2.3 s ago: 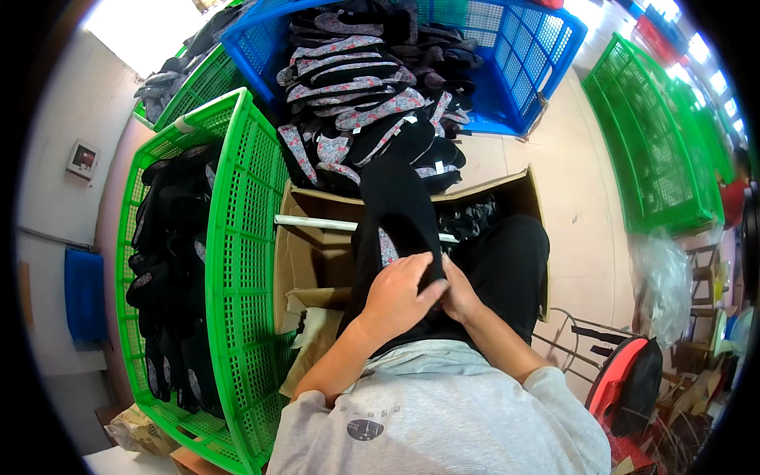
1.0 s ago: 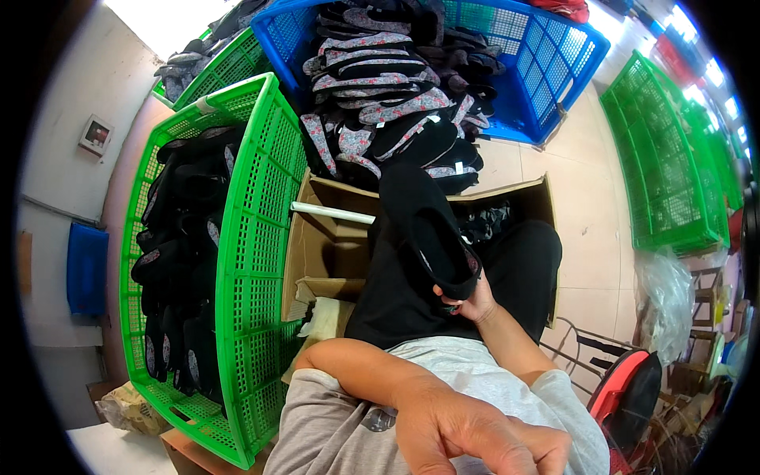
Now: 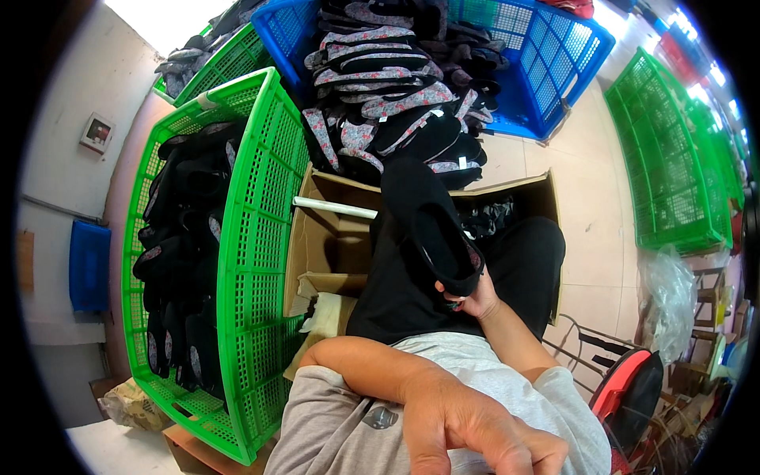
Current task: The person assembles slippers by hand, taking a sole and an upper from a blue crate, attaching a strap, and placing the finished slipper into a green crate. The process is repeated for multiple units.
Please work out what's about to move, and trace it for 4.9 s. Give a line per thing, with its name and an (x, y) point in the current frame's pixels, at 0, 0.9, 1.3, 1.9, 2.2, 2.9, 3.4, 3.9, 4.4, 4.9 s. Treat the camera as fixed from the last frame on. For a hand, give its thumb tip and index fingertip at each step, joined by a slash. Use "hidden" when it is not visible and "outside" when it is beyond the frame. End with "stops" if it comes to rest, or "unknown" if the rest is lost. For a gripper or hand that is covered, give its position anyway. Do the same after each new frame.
black slipper with floral side patch: (432, 226) (433, 235) (438, 271) (198, 210) (197, 247) (199, 228) (205, 228) (217, 273) hidden hidden
small black thread snips: (456, 305) hidden hidden (470, 265) (469, 265) (468, 259) (468, 258) (467, 260) (465, 261) (460, 268)
left hand: outside (502, 398)/(521, 363) (387, 249)/(379, 234) (172, 272)/(173, 261) (191, 287)/(194, 285) (222, 238)/(214, 237) (217, 247)/(214, 237) (251, 276)/(257, 277) (218, 235)/(218, 227) (243, 194)/(247, 192)
right hand: (471, 249)/(441, 257) (474, 253)/(448, 256) (497, 276)/(474, 269) (465, 269)/(454, 269) (460, 269)/(452, 268) (458, 268)/(452, 265) (457, 268)/(450, 265) (457, 270)/(451, 267) (452, 270)/(446, 268) (451, 273)/(446, 271)

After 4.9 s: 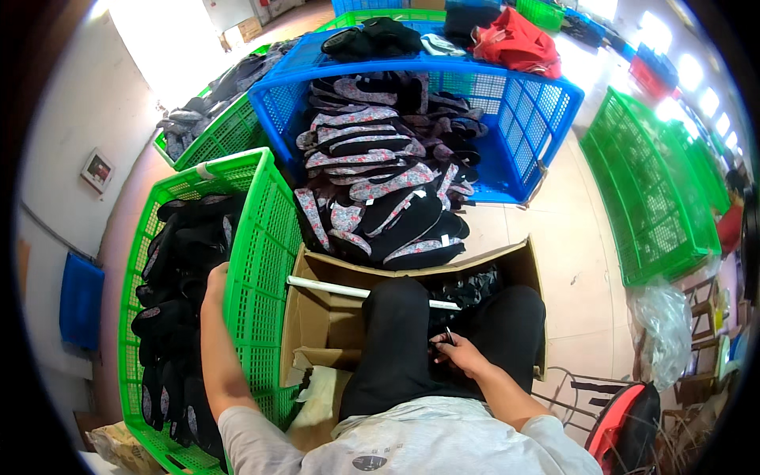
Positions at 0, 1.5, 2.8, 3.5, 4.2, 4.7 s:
small black thread snips: (446, 340) (437, 342) (443, 327) (565, 290) (524, 311) (539, 323)
black fabric strap loop: hidden hidden hidden (522, 327) (488, 333) (502, 335)
left hand: (239, 270)/(243, 268) (234, 274)/(233, 271) (218, 252)/(204, 232) (467, 389)/(504, 355) (439, 245)/(438, 220) (423, 214)/(423, 198)
right hand: (438, 345)/(433, 344) (430, 349)/(426, 345) (442, 332)/(444, 306) (550, 291)/(555, 263) (508, 306)/(505, 297) (523, 318)/(521, 308)

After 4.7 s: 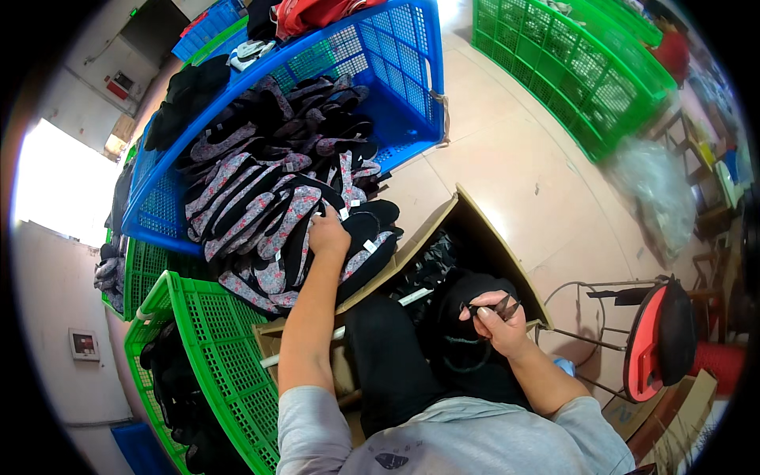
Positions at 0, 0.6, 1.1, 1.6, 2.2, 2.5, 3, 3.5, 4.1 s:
black slipper with floral side patch: hidden hidden hidden hidden (179, 391) (179, 391) (181, 384) (160, 416) (469, 351)
inside-out floral slipper upper: (336, 220) (301, 277) (397, 364) (311, 269) (318, 275) stops
small black thread snips: (505, 309) (502, 307) (484, 333) (494, 329) (499, 323) (499, 322) (504, 321) (490, 321) (521, 339)
black fabric strap loop: (465, 344) (465, 353) (470, 348) (474, 345) (474, 343) (474, 341) (476, 341) (471, 347) (498, 371)
left hand: (336, 228)/(328, 211) (258, 310)/(241, 284) (345, 382)/(327, 358) (306, 296)/(288, 296) (213, 395)/(198, 389) (233, 401)/(234, 401) (208, 373)/(198, 369) (184, 393)/(179, 393) (462, 341)/(455, 336)
right hand: (483, 311)/(475, 302) (478, 309)/(473, 299) (477, 333)/(466, 321) (492, 315)/(481, 304) (496, 306)/(487, 293) (494, 303)/(486, 291) (500, 305)/(493, 291) (488, 307)/(480, 296) (497, 352)/(505, 331)

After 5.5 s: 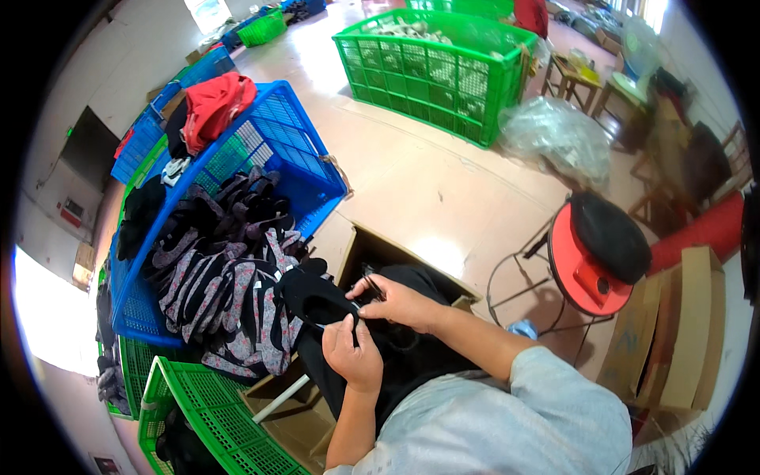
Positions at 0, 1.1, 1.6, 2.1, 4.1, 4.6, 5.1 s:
black slipper with floral side patch: (321, 303) (329, 311) (323, 308) (324, 309) (363, 316) (365, 319) (371, 322)
black fabric strap loop: (401, 332) (404, 336) (403, 335) (404, 335) (379, 276) stops
right hand: (362, 313)/(355, 299) (362, 316)/(352, 304) (360, 313)/(351, 302) (361, 313)/(351, 303) (394, 308)/(365, 312) stops

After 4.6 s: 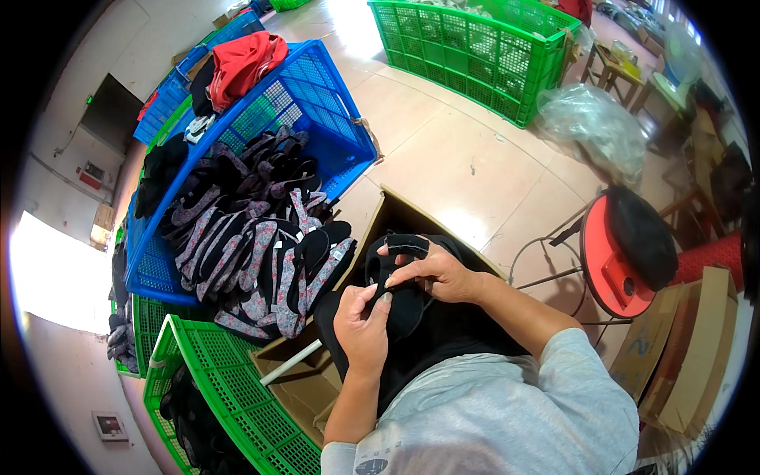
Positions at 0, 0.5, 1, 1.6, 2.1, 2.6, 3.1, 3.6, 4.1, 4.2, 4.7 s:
black slipper with floral side patch: (392, 289) (396, 292) (396, 300) (394, 300) (395, 300) (394, 293) (370, 270) (347, 266) stops
black fabric strap loop: (407, 246) (407, 247) (403, 252) (400, 253) (402, 253) (421, 265) (416, 279) (422, 266) stops
right hand: (417, 282)/(391, 284) (418, 281)/(392, 284) (418, 285)/(390, 287) (413, 285)/(388, 288) (415, 284)/(390, 287) (406, 279)/(401, 272) (404, 286)/(403, 282) stops

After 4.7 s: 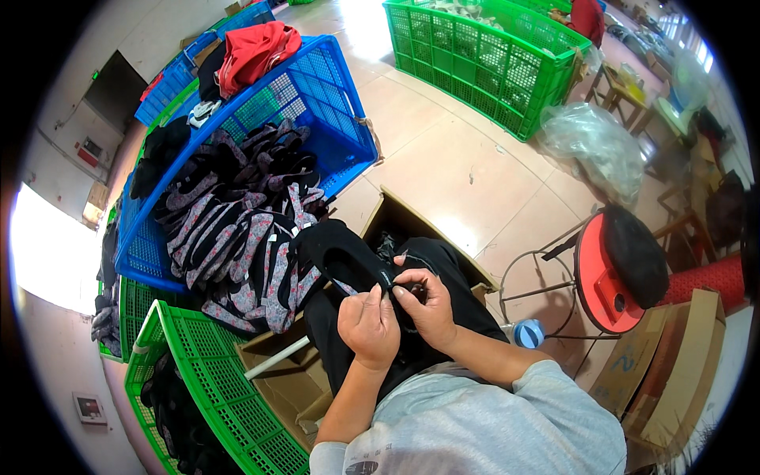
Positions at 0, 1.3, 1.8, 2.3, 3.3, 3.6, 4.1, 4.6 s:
black slipper with floral side patch: (347, 265) (349, 267) (221, 306) (180, 410) hidden hidden hidden hidden
inside-out floral slipper upper: (277, 286) (277, 286) (277, 286) (277, 286) (277, 276) (275, 295) (335, 382) (337, 385)
small black thread snips: (416, 289) (424, 278) (439, 264) (450, 254) (452, 261) (454, 260) (375, 322) (368, 321)
black fabric strap loop: (419, 267) (416, 278) (418, 294) (418, 298) (418, 296) (418, 296) hidden hidden
right hand: (397, 292)/(398, 281) (404, 281)/(400, 274) (426, 256)/(420, 246) (433, 256)/(429, 249) (438, 261)/(436, 243) (441, 258)/(436, 242) (365, 337)/(361, 337) (354, 333)/(365, 335)

